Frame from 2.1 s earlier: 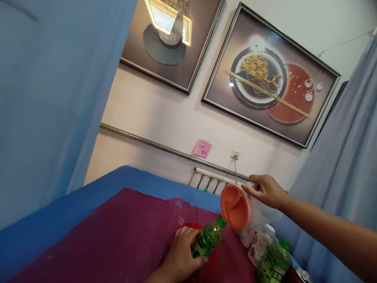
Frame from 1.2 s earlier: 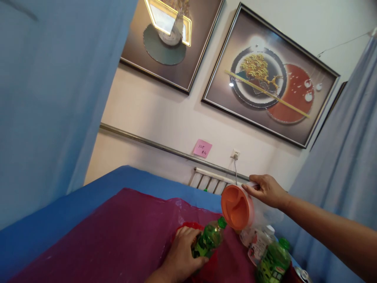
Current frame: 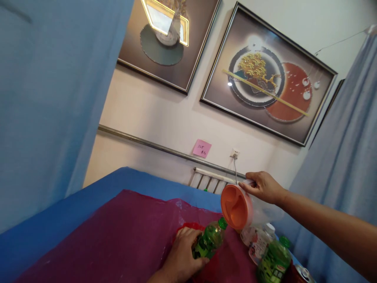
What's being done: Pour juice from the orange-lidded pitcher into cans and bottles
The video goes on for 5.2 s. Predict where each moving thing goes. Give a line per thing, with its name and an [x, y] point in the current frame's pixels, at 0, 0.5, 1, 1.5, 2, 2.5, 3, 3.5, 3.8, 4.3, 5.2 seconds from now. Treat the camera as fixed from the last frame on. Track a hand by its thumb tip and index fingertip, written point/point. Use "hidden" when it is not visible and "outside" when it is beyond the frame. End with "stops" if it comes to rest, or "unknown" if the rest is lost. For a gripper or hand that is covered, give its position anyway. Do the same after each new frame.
clear pitcher with orange lid: [252, 206] [252, 207] [250, 205] [250, 206] [249, 206] [234, 217] [236, 213] stops
open green plastic bottle: [209, 241] [209, 241] [209, 240] [208, 238] [206, 233] [202, 226] [200, 226] [200, 222] [203, 222] [203, 222] [216, 234]
left hand: [204, 264]/[205, 239] [204, 264]/[205, 239] [204, 262]/[205, 237] [203, 260]/[203, 235] [201, 249]/[202, 228] [200, 235]/[196, 218] [202, 234]/[193, 219] [204, 231]/[192, 218] [206, 232]/[195, 217] [208, 232]/[196, 217] [211, 248]/[205, 222]
right hand: [239, 185]/[254, 189] [239, 185]/[254, 189] [239, 184]/[254, 189] [239, 184]/[254, 189] [253, 183]/[266, 195] [255, 213]/[252, 225] [255, 242]/[258, 238] outside outside outside [212, 246]/[219, 223]

